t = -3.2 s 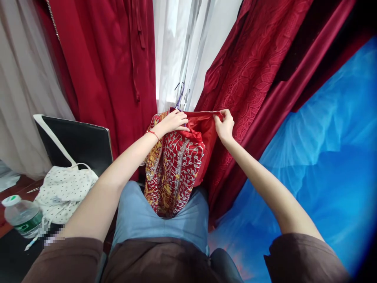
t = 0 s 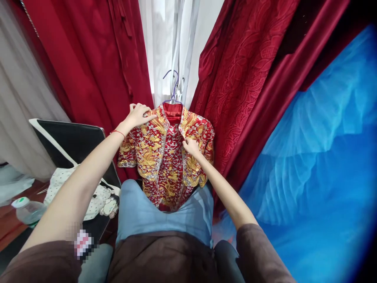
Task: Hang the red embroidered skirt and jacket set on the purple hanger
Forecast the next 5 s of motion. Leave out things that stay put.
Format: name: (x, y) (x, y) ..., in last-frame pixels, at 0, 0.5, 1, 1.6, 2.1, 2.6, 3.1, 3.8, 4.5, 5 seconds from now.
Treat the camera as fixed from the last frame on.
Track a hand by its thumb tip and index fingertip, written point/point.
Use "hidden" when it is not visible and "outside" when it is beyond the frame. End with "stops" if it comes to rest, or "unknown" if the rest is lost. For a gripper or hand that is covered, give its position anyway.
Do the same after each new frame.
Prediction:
red and gold embroidered jacket: (168, 148) (164, 147) (165, 145) (164, 144) (167, 145) (165, 144) (169, 137) (167, 137) stops
left hand: (156, 116)/(150, 116) (155, 114)/(149, 114) (150, 111)/(145, 112) (148, 110)/(145, 111) (150, 109)/(148, 114) (159, 116)/(154, 110) (150, 177)/(151, 178) (166, 190)/(162, 191) stops
right hand: (183, 141)/(182, 144) (165, 134)/(164, 139) (183, 139)/(186, 140) (213, 132)/(210, 131) (195, 123)/(200, 116) (194, 120)/(196, 116) (175, 178)/(173, 181) (174, 192)/(178, 193) (170, 191)/(173, 191) (171, 179)/(171, 183)

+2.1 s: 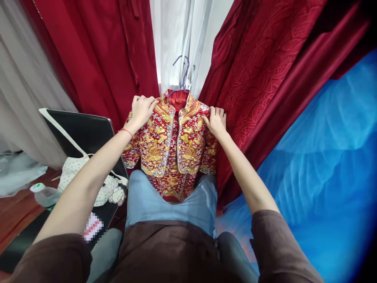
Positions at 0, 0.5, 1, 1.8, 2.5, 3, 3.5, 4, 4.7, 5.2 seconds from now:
red and gold embroidered jacket: (174, 138) (171, 137) (175, 130) (174, 130) (172, 133) (172, 131) (170, 131) (169, 131) (172, 131) (172, 130)
left hand: (157, 100)/(155, 105) (167, 107)/(162, 101) (155, 169)/(157, 170) (171, 183)/(168, 183) (172, 183)/(169, 184) (171, 183)/(168, 184) (170, 177)/(170, 177) (161, 177)/(160, 180) (171, 180)/(170, 181) (172, 180)/(173, 181)
right hand: (204, 116)/(210, 109) (203, 112)/(205, 109) (180, 171)/(178, 174) (179, 184)/(183, 185) (176, 183)/(178, 183) (176, 172)/(177, 176) (170, 176)/(173, 181) (170, 178)/(170, 177) (173, 183)/(175, 185) (173, 183)/(175, 187)

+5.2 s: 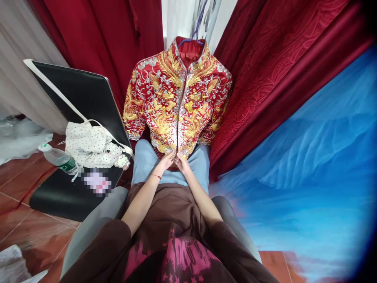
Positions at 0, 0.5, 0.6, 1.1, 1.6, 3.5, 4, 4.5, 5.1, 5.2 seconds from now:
left hand: (175, 151)/(175, 152) (177, 153)/(177, 153) (177, 154)/(177, 153) (176, 154)/(175, 151) (175, 154)/(173, 152) (177, 156)/(176, 154) (177, 154)/(175, 151) (178, 142)/(172, 144) (174, 123)/(175, 120) (175, 123)/(174, 120)
right hand: (176, 153)/(178, 157) (177, 152)/(180, 159) (177, 152)/(181, 160) (177, 153)/(179, 157) (177, 154)/(178, 155) (175, 155)/(177, 161) (175, 133)/(176, 141) (177, 115)/(176, 120) (174, 112)/(174, 120) (174, 106)/(174, 114)

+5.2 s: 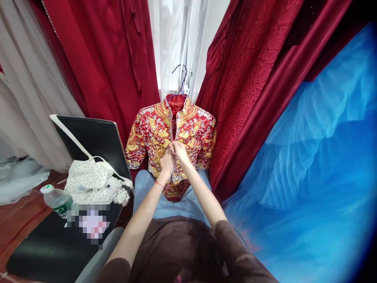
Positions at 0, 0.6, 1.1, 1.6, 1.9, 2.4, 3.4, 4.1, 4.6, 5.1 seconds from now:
red and gold embroidered jacket: (172, 135) (173, 140) (173, 141) (176, 135) (177, 133) (178, 131) (178, 127) (174, 130) (176, 125) (177, 128)
left hand: (172, 152)/(172, 150) (176, 152)/(174, 151) (176, 153)/(174, 150) (172, 137)/(169, 137) (158, 110)/(155, 107) (160, 107)/(156, 112) (160, 109)/(159, 109) unknown
right hand: (171, 140)/(171, 146) (176, 119)/(175, 123) (175, 124)/(178, 131) (192, 112)/(199, 106) (196, 108)/(198, 114) (199, 106)/(202, 116) (200, 107)/(205, 117) (201, 109)/(203, 117) (181, 122)/(181, 118) (179, 123)/(178, 120)

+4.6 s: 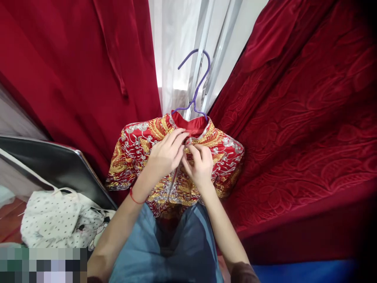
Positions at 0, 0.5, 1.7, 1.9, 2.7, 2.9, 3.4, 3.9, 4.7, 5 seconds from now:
red and gold embroidered jacket: (177, 161) (179, 163) (180, 157) (181, 159) (181, 158) (181, 159) (182, 159) (186, 161) (182, 163) (196, 167)
left hand: (183, 146)/(190, 136) (177, 145)/(175, 143) (172, 171)/(163, 164) (168, 176)/(166, 175) (165, 180)/(163, 180) (163, 184)/(160, 184) (156, 188)/(154, 188) (135, 178)/(131, 180) (106, 128)/(107, 130) (130, 109)/(134, 117)
right hand: (186, 153)/(186, 146) (183, 152)/(181, 148) (175, 191)/(170, 185) (175, 191)/(170, 185) (170, 194)/(169, 197) (170, 200)/(169, 202) (168, 206)/(167, 208) (170, 215)/(170, 216) (190, 139)/(205, 126) (192, 138)/(205, 132)

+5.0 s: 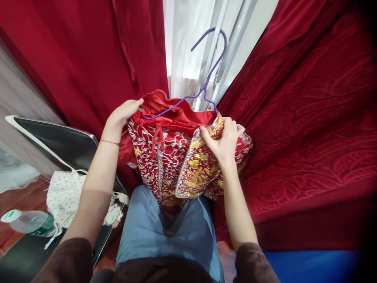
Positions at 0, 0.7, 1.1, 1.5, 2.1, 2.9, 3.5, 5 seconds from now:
red and gold embroidered jacket: (203, 157) (213, 172) (243, 183) (220, 217) (203, 229) outside outside (85, 255)
red embroidered skirt: (162, 161) (175, 159) (181, 164) (182, 166) (189, 184) stops
purple hanger: (204, 89) (203, 89) (202, 87) (202, 91) (199, 103) stops
left hand: (140, 97)/(144, 106) (169, 111)/(169, 114) (163, 108)/(161, 113) (166, 110)/(166, 111) (210, 209)/(214, 199) outside/(156, 231) (83, 279)/(92, 273) outside/(9, 212)
right hand: (201, 128)/(214, 123) (230, 131)/(232, 138) (265, 152)/(265, 164) (226, 193)/(240, 196) (209, 207)/(213, 203) (176, 280)/(178, 247) (220, 188)/(222, 172) outside

